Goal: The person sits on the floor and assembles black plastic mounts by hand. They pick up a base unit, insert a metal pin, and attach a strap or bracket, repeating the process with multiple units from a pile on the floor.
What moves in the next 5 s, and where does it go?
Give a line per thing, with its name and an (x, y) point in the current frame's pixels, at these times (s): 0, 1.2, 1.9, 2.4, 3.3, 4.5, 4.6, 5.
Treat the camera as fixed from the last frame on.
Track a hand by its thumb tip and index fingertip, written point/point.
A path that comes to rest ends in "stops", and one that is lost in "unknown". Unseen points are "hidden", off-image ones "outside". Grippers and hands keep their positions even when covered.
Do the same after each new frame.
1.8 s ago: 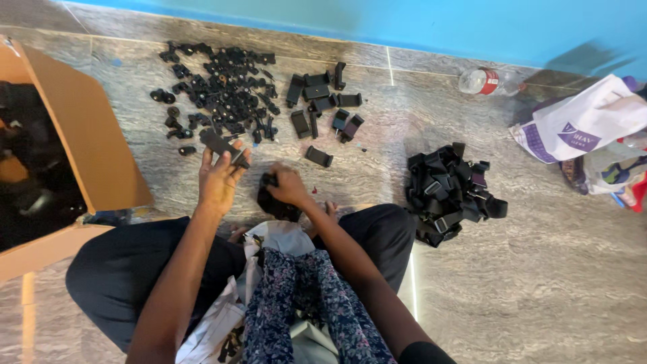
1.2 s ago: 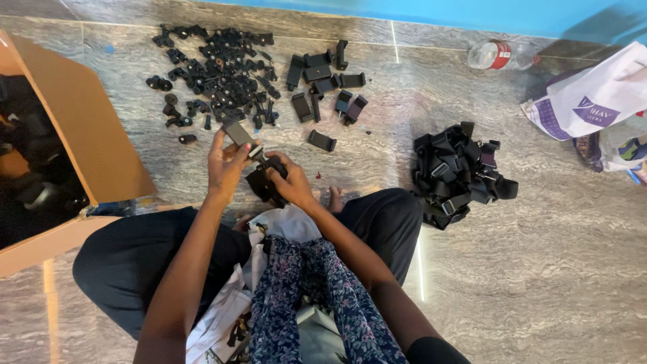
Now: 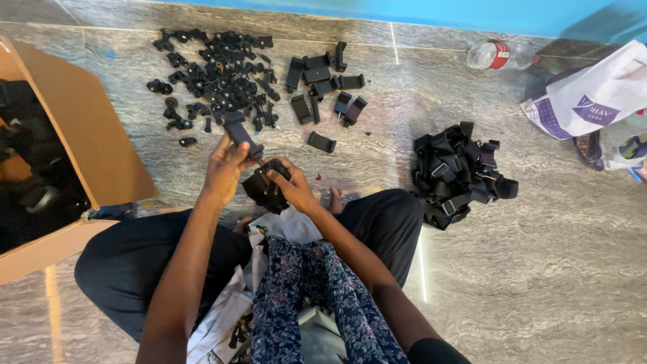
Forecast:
black phone clamp: (239, 133) (254, 141) (247, 147) (245, 144) (247, 147) (268, 120) (274, 117) (289, 117)
black head strap with mount base: (267, 187) (271, 196) (277, 191) (269, 191) (258, 204) (252, 179) (250, 173) (264, 150)
left hand: (244, 144)/(243, 128) (259, 154)/(257, 129) (257, 153)/(247, 135) (256, 147)/(253, 138) (260, 132)/(257, 151) (263, 140)/(262, 145) (263, 140)/(250, 140) (268, 143)/(237, 132)
right hand: (270, 171)/(265, 164) (275, 174)/(271, 167) (281, 165)/(282, 175) (277, 165)/(277, 175) (269, 177)/(263, 188) (271, 123)/(263, 117) (273, 124)/(270, 116) (286, 122)/(284, 112)

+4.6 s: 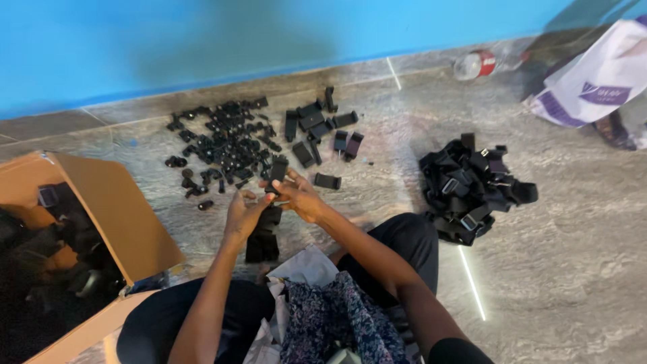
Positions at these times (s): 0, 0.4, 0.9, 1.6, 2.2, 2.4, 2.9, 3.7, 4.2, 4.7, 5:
black phone clamp: (276, 175) (290, 172) (298, 162) (300, 159) (285, 171) stops
black head strap with mount base: (264, 231) (272, 208) (280, 194) (280, 188) (282, 224) (284, 225) (284, 232) (285, 237) (283, 242) (280, 247) (277, 244)
left hand: (271, 197)/(261, 199) (275, 200)/(245, 197) (292, 215)/(252, 196) (297, 220)/(294, 217) (281, 208)/(283, 199) (278, 206)/(284, 204) (269, 204)/(283, 203) (271, 211)/(281, 210) (265, 216)/(279, 215) (267, 216)/(284, 221) (263, 213)/(278, 216)
right hand: (276, 182)/(273, 174) (288, 177)/(285, 168) (294, 171)/(294, 159) (296, 167)/(297, 153) (284, 178)/(279, 165) (282, 179)/(280, 165) (281, 177)/(286, 164) (279, 180)/(281, 163) (275, 182)/(281, 170) (277, 184)/(284, 175) (279, 181)/(285, 163)

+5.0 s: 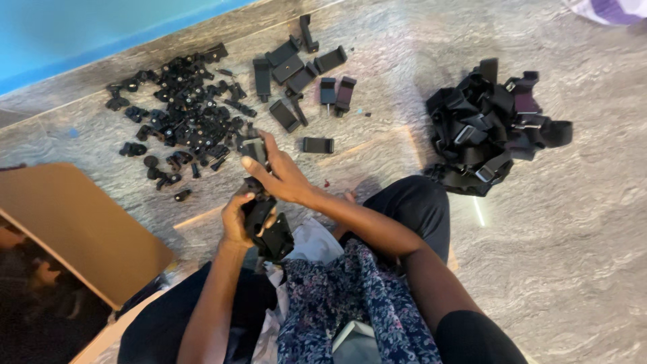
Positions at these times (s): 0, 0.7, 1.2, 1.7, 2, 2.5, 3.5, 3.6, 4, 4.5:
black phone clamp: (254, 151) (107, 185) (127, 183) (159, 177) (152, 172) (172, 174) (178, 175) (179, 175) (191, 176) (197, 179)
black head strap with mount base: (268, 224) (192, 228) (197, 244) (219, 233) (215, 232) (221, 233) stops
black thumb screw with metal pin: hidden hidden hidden hidden (221, 153) (226, 208) (218, 215) (219, 217) (225, 214) (233, 204)
left hand: (245, 194)/(263, 192) (136, 212)/(154, 201) (147, 219)/(166, 211) (171, 209)/(188, 199) (169, 208)/(185, 198) (184, 210)/(194, 195) (192, 210)/(199, 199) (194, 208)/(198, 198) (202, 208)/(205, 200) (206, 209)/(208, 203)
right hand: (250, 160)/(254, 134) (281, 175)/(280, 164) (242, 205)/(236, 198) (225, 181)/(216, 174) (221, 158)/(215, 146) (233, 214)/(224, 199) (235, 222)/(225, 211) (235, 221)/(225, 212) (239, 220)/(234, 205) (242, 190)/(242, 194)

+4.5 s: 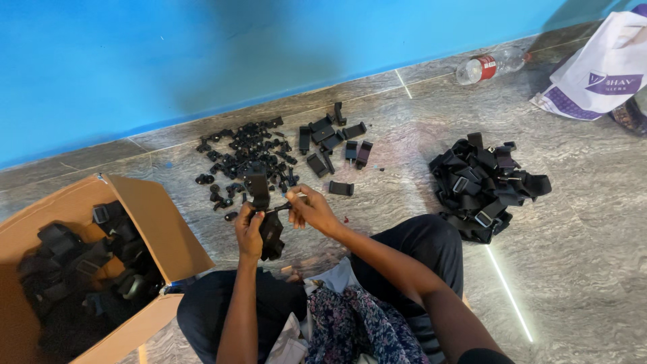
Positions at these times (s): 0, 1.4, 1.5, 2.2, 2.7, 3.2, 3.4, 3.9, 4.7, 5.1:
black phone clamp: (259, 188) (257, 185) (259, 184) (255, 182) (262, 180) (261, 180) (255, 181) (258, 182) (258, 175) (258, 177)
right hand: (291, 194)/(289, 203) (284, 207)/(287, 207) (284, 208)/(288, 206) (286, 209)/(288, 198) (288, 200)/(293, 203) (286, 208)/(282, 198) (285, 207)/(287, 197) (287, 206)/(291, 204) (282, 215)/(283, 200) (285, 204)/(298, 209)

